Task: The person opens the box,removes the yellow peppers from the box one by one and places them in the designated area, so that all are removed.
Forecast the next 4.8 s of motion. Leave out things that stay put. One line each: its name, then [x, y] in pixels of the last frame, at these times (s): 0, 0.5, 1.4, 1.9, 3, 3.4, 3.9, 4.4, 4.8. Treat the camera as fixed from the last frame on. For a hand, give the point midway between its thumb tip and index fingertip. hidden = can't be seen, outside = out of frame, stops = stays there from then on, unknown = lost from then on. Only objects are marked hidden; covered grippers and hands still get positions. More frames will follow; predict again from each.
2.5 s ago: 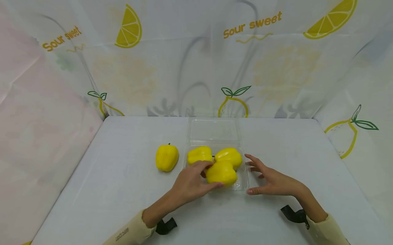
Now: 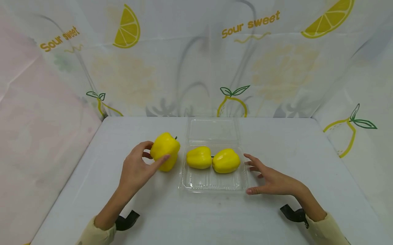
yellow bell pepper: [165, 148] [151, 146] [142, 149] [143, 154] stops
left hand: [157, 151] [143, 150] [133, 153] [134, 158] [135, 162] [143, 160] [157, 155] [170, 154] [178, 154]

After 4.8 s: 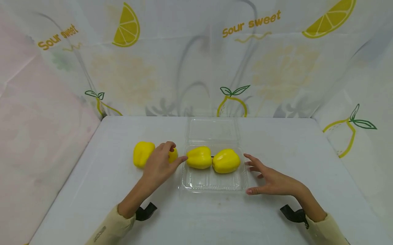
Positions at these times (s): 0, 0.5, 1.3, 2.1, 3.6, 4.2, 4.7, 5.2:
yellow bell pepper: [199, 157] [199, 157] [199, 157] [200, 157] [198, 154] [195, 153] [195, 153] [190, 154]
left hand: [178, 154] [187, 156] [196, 155] [198, 160] [194, 155] [191, 155] [189, 156] [185, 157]

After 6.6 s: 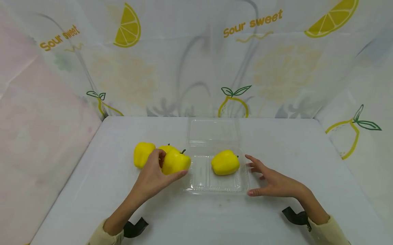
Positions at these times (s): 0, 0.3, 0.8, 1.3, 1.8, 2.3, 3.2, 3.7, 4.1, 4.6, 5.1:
yellow bell pepper: [176, 164] [172, 166] [167, 170] [162, 177] [164, 182] stops
left hand: [172, 165] [168, 166] [163, 172] [159, 178] [159, 184] [159, 182] [155, 181] [162, 170] [175, 164] [186, 161] [197, 162]

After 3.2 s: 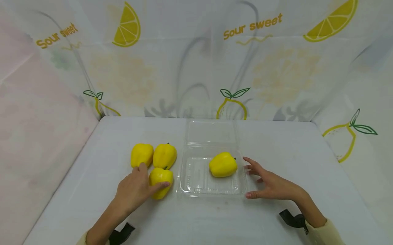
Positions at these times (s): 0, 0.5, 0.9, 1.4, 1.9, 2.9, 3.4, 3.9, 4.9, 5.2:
left hand: [153, 182] [160, 171] [173, 165] [184, 162] [195, 164] [207, 165] [211, 170] [215, 169] [220, 167] [220, 167]

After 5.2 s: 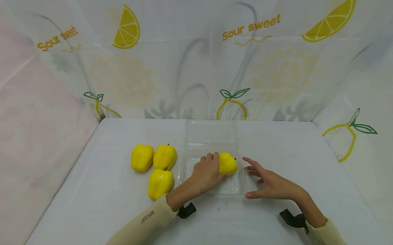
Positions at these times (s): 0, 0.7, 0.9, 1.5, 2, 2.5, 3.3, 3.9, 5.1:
yellow bell pepper: [225, 165] [225, 165] [224, 168] [220, 169] [215, 169] [209, 170] [200, 170] [188, 170] [171, 171]
left hand: [220, 168] [219, 169] [218, 171] [214, 172] [209, 173] [204, 175] [195, 174] [182, 174] [163, 175]

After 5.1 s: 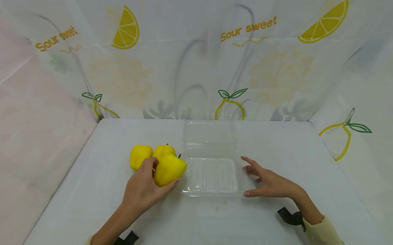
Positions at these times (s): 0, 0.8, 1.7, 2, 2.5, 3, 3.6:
yellow bell pepper: [170, 170] [153, 170] [136, 173] [134, 176] [132, 178] [133, 179] [136, 183]
left hand: [162, 174] [145, 174] [129, 178] [126, 182] [124, 185] [124, 187] [128, 188]

